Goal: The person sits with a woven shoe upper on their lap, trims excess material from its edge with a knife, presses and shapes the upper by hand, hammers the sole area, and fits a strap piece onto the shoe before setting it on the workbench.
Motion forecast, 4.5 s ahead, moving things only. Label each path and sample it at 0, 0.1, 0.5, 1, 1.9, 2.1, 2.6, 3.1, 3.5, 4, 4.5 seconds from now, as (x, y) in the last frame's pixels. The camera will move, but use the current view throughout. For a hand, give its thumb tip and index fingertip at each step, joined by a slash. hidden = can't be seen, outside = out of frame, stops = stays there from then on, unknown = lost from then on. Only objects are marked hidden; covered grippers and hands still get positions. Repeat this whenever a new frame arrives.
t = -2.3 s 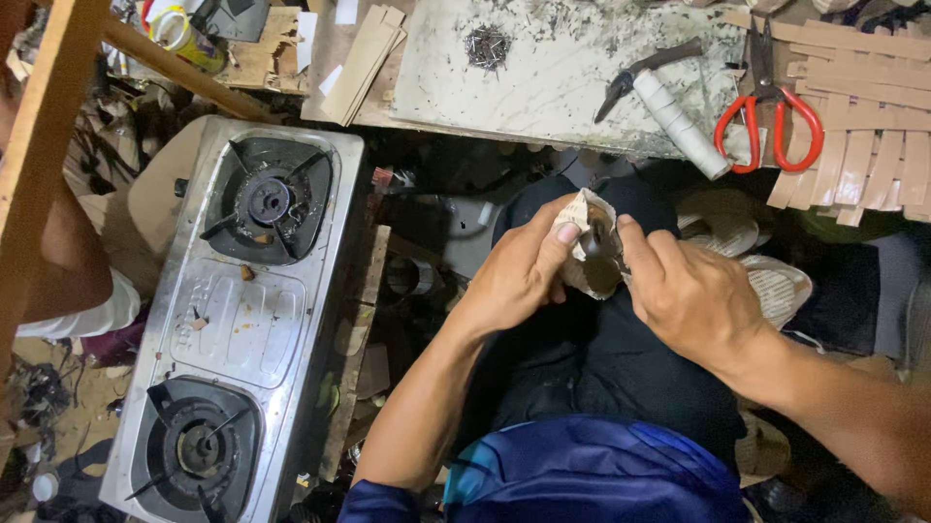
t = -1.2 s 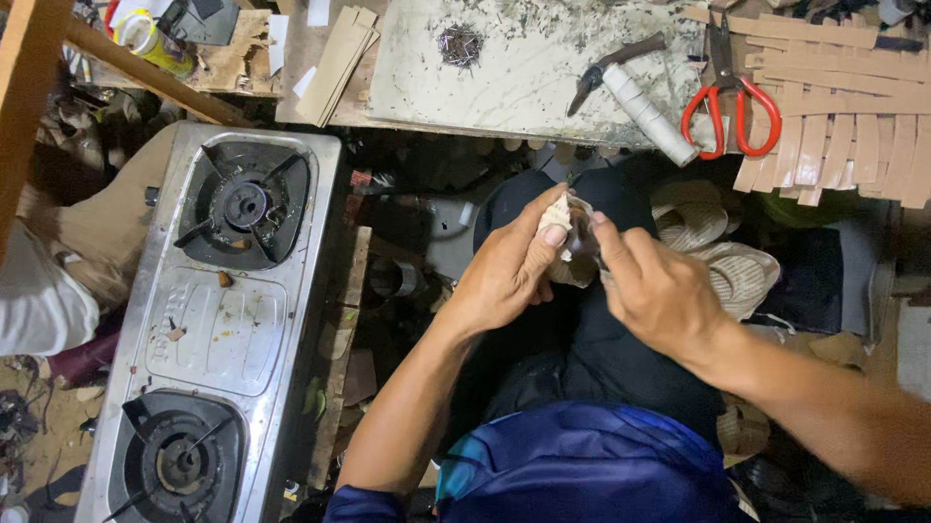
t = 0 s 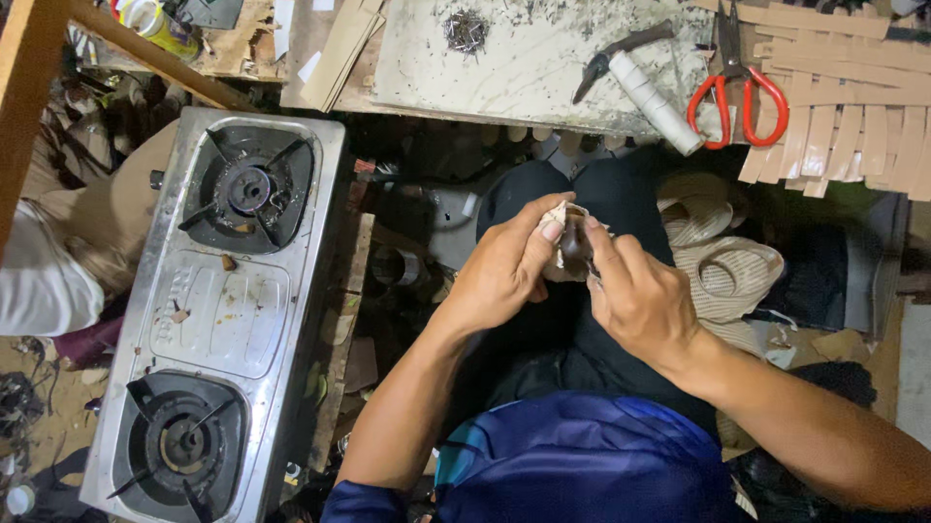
cream woven shoe on a last: (566, 243) (567, 243) (597, 260) (571, 249) (589, 258) (579, 261) (588, 273) (581, 275) (587, 283) stops
lasting pliers with white-wrapped handles: (585, 259) (590, 267) (650, 287) (596, 262) (615, 298) (586, 286) (609, 321) (578, 320) (599, 344) (589, 346) (580, 355)
left hand: (553, 225)/(568, 198) (554, 232)/(568, 201) (604, 287)/(600, 239) (557, 246)/(574, 207) (577, 287)/(586, 236) (560, 267)/(572, 228) (571, 314)/(580, 270) (564, 296)/(573, 257) (570, 331)/(579, 286) (563, 331)/(573, 288) (562, 329)/(570, 288)
right hand: (597, 273)/(592, 221) (605, 295)/(598, 233) (669, 323)/(628, 268) (609, 287)/(601, 234) (640, 331)/(622, 270) (604, 316)/(599, 261) (643, 361)/(611, 308) (593, 346)/(593, 291) (632, 390)/(615, 319) (602, 374)/(600, 333) (595, 375)/(594, 325)

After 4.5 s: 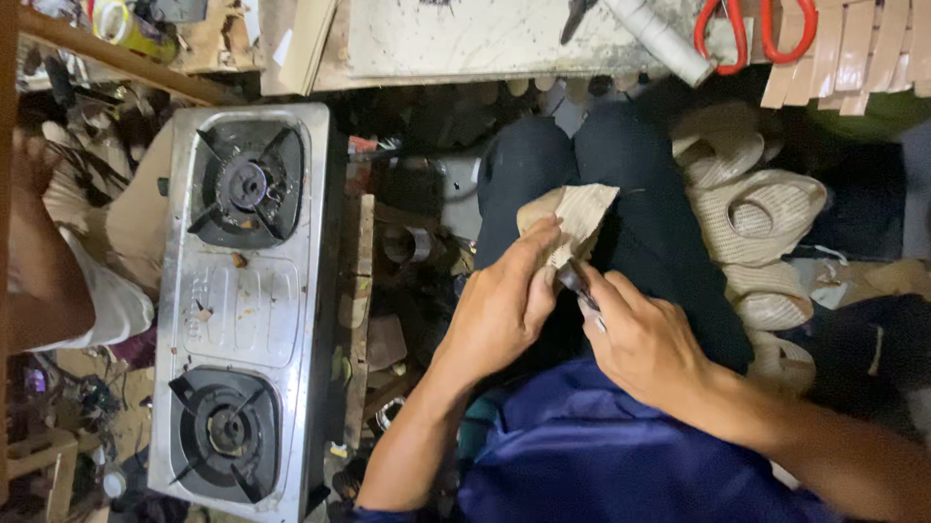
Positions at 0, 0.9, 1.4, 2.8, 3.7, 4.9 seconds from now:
cream woven shoe on a last: (569, 230) (569, 229) (572, 232) (539, 252) (588, 195) (591, 200)
lasting pliers with white-wrapped handles: (586, 299) (586, 312) (595, 339) (587, 315) stops
hammer with white-wrapped handle: (644, 26) (644, 26) (644, 26) (644, 26) outside (689, 93)
left hand: (546, 276)/(551, 233) (550, 282)/(547, 240) (545, 291)/(547, 251) (509, 216)/(519, 200) (598, 115)/(602, 112) (561, 88)/(611, 106)
right hand: (590, 318)/(585, 267) (587, 326)/(588, 291) (593, 334)/(572, 332) (609, 288)/(614, 264) (850, 85)/(870, 44) (677, 154)/(683, 124)

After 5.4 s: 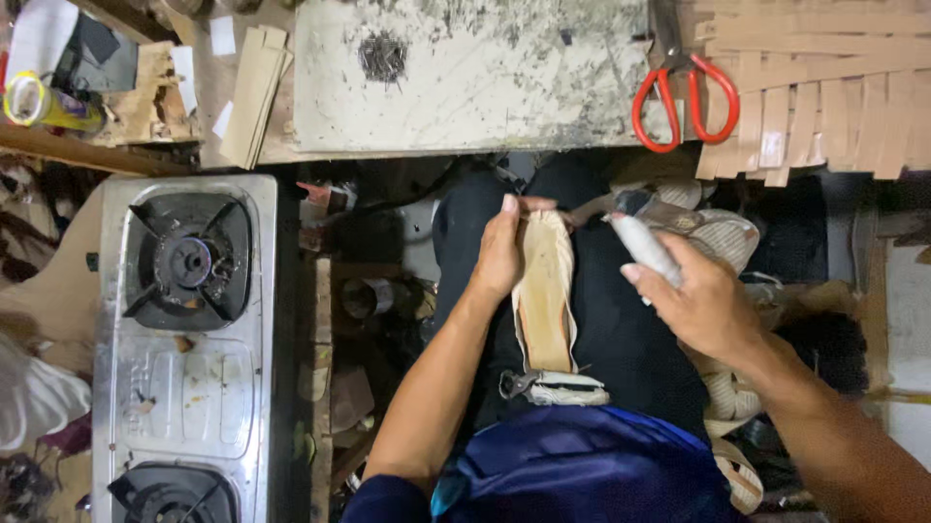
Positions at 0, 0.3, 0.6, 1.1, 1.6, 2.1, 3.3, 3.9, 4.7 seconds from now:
cream woven shoe on a last: (544, 293) (542, 314) (546, 337) (548, 349) (542, 346) (541, 324) (240, 224) (126, 242) (515, 271)
lasting pliers with white-wrapped handles: (553, 388) (553, 388) (553, 388) (553, 388) (553, 388) (553, 388) (553, 388) (528, 335) (660, 231)
hammer with white-wrapped handle: (642, 241) (679, 247) (725, 303) (666, 350) (612, 120) (608, 89) stops
left hand: (507, 199)/(552, 208) (548, 299)/(541, 250) (558, 336)/(556, 288) (563, 344)/(557, 296) (553, 330)/(543, 275) (546, 338)/(538, 282) (277, 278)/(205, 241) (179, 292)/(99, 266) (571, 320)/(548, 257)
right hand: (635, 272)/(650, 239) (671, 287)/(669, 241) (711, 362)/(702, 291) (663, 399)/(665, 337) (622, 164)/(629, 107) (589, 182)/(590, 152) (526, 338)/(518, 308) (520, 341)/(513, 320) (617, 256)/(608, 234)

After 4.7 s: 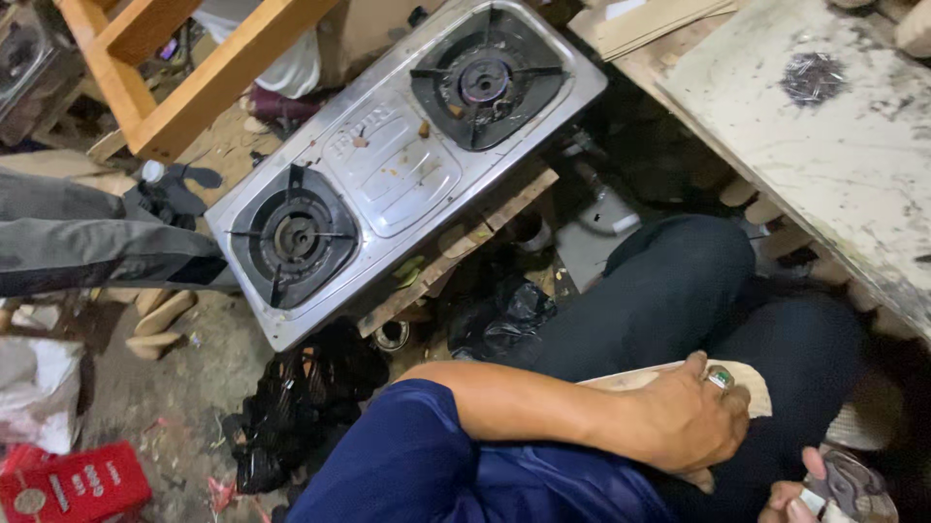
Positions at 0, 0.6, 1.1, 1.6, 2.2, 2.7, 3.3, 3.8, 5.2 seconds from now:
cream woven shoe on a last: (684, 386) (721, 468) (722, 511) (711, 503) (710, 480) (711, 485) (706, 488) (690, 463) (687, 464)
lasting pliers with white-wrapped handles: (832, 494) outside outside outside (809, 522) outside (792, 512) (773, 512) (767, 511)
left hand: (691, 474)/(727, 411) (751, 472)/(788, 396) (746, 520)/(795, 448) outside/(803, 471) (758, 503)/(809, 430) (750, 484)/(814, 435) (742, 486)/(805, 434) (754, 459)/(787, 424) (765, 460)/(803, 436)
right hand: (773, 470)/(780, 443) outside outside outside outside/(811, 499) outside/(805, 509) outside/(795, 484) (754, 517)/(785, 490) outside/(783, 496)

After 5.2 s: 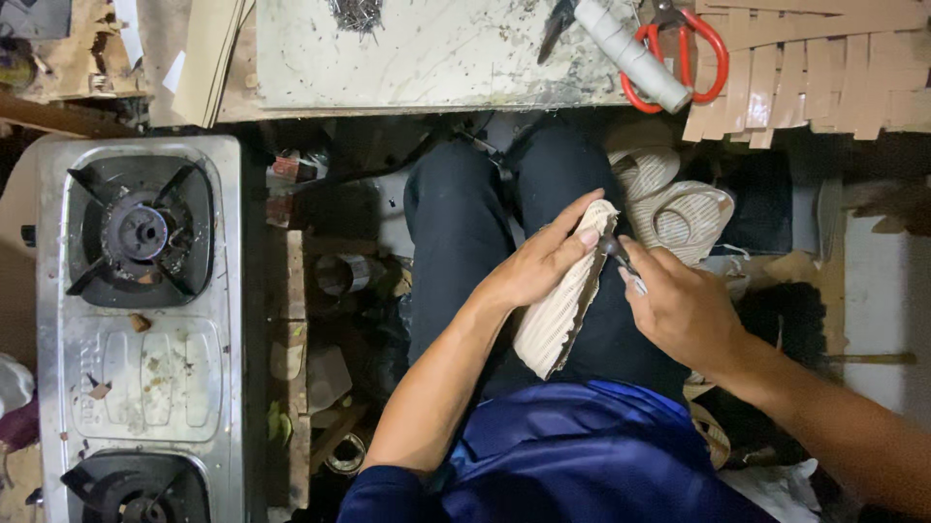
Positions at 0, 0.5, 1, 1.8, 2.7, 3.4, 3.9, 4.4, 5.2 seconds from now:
cream woven shoe on a last: (564, 291) (574, 300) (572, 301) (569, 306) (581, 313) (595, 308) (606, 314) (580, 313) (535, 308)
lasting pliers with white-wrapped handles: (624, 264) (633, 252) (633, 272) (606, 290) (608, 324) (608, 318) (621, 336) (580, 328) (572, 354)
left hand: (592, 234)/(600, 191) (607, 255)/(599, 203) (602, 245)/(602, 204) (581, 258)/(582, 221) (590, 284)/(592, 242) (601, 293)/(602, 246) (607, 308)/(609, 255) (580, 303)/(586, 251) (526, 246)/(530, 220)
right hand: (626, 287)/(623, 243) (668, 298)/(652, 235) (631, 288)/(630, 252) (611, 317)/(611, 274) (617, 346)/(602, 329) (623, 347)/(623, 303) (639, 359)/(630, 333) (602, 354)/(610, 315) (579, 371)/(586, 328)

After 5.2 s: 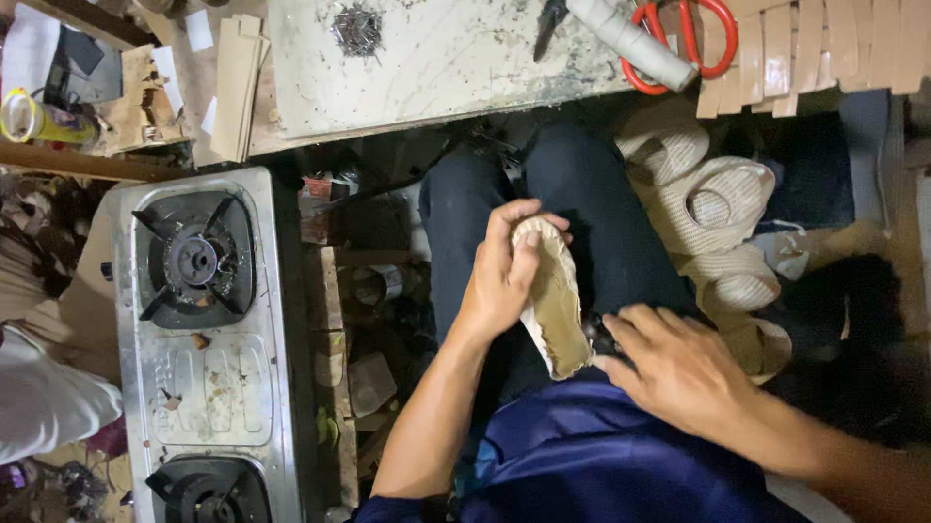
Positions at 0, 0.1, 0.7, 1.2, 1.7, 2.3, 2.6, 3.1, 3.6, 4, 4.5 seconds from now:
cream woven shoe on a last: (551, 298) (553, 289) (548, 251) (549, 249) (545, 250) (544, 265) (545, 268) (544, 268) (547, 271) (548, 269) (554, 266)
lasting pliers with white-wrapped handles: (608, 346) (633, 354) stops
hammer with white-wrapped handle: (614, 30) (614, 30) outside (649, 204) (630, 218) (775, 195) (655, 217) (693, 235) (625, 232) (668, 199) (758, 196)
left hand: (536, 234)/(539, 208) (534, 212)/(540, 189) (538, 166)/(557, 158) (542, 169)/(561, 160) (536, 174)/(557, 165) (532, 183)/(552, 171) (529, 188)/(547, 171) (530, 187)/(549, 169) (534, 189)/(551, 170) (511, 173)/(556, 174) (506, 161)/(563, 168)
right hand: (602, 360)/(608, 315) (602, 308)/(613, 263) (620, 35)/outside (638, 213)/(626, 187) (602, 240)/(593, 220) (677, 234)/(660, 219) (617, 242)/(617, 243) (635, 249)/(627, 214) (625, 267)/(617, 241) (656, 239)/(655, 224) (684, 255)/(665, 233)

